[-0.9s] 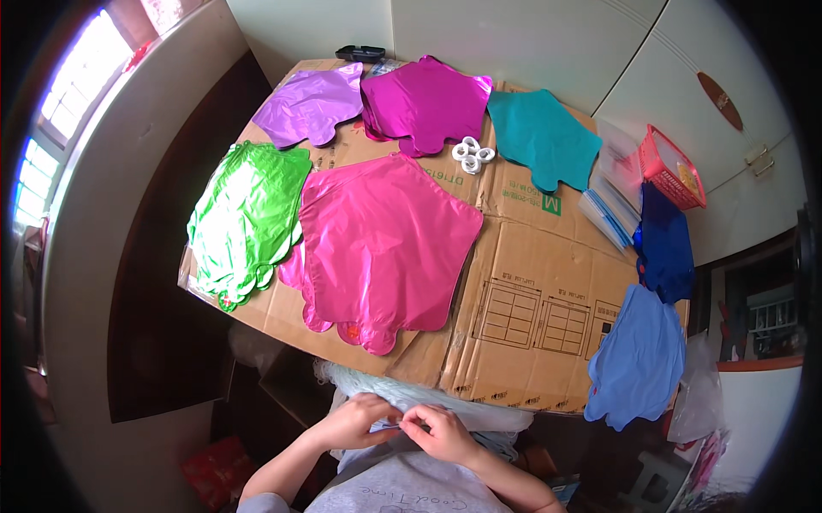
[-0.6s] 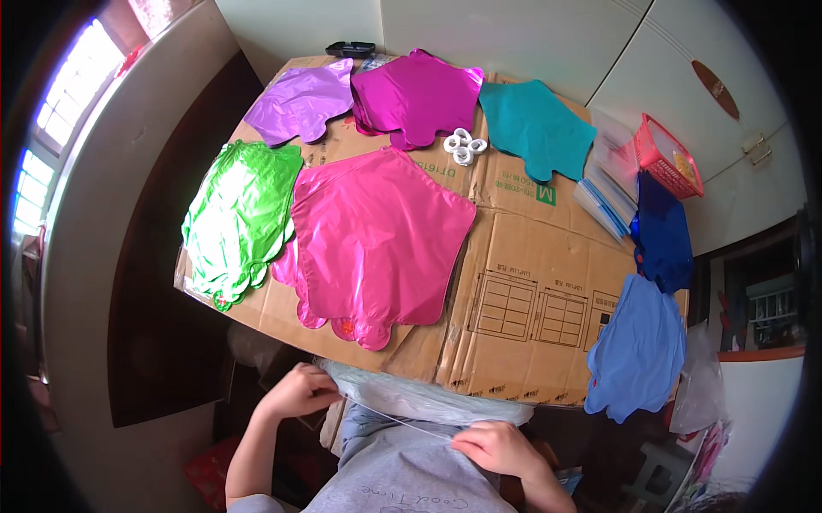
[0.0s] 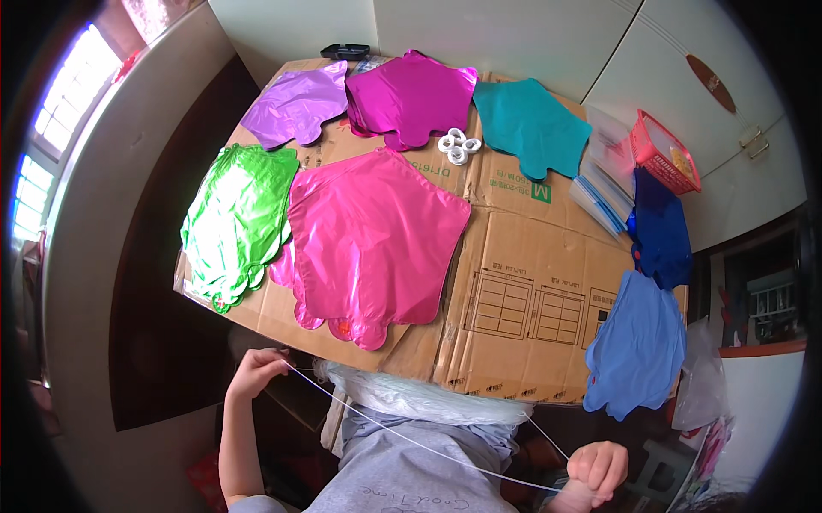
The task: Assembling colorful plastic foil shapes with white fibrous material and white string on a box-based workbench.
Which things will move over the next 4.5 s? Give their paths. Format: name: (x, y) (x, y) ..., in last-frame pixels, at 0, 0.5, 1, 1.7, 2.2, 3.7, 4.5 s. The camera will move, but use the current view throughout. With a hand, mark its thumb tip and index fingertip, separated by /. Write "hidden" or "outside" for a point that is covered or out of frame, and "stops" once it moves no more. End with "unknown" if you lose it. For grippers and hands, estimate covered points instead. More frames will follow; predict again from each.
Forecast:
white string: (417, 444) (290, 429) (410, 403) (420, 452) (388, 439) (339, 420) (320, 395)
left hand: (285, 363)/(288, 367) (275, 511)/(276, 492) (361, 407)/(370, 416) (398, 450)/(409, 445) (364, 428)/(368, 426) (316, 433)/(323, 427) (301, 399)/(308, 392)
right hand: (596, 494)/(591, 497) (447, 469)/(441, 432) (467, 418)/(452, 429) (436, 454)/(433, 453) (401, 448)/(401, 446) (351, 418)/(354, 415) (364, 417)/(360, 410)

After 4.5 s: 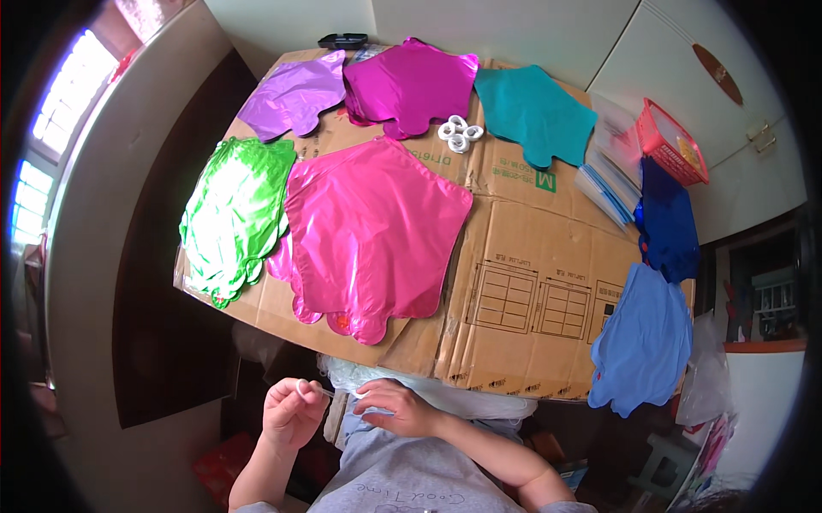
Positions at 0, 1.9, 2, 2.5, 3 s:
white string: (319, 391) (282, 449) (292, 448) (451, 426) (556, 427)
right hand: (364, 412)/(360, 406) (375, 443)/(376, 439) (420, 465)/(425, 458) (677, 462)/(671, 457) (605, 467)/(625, 435)

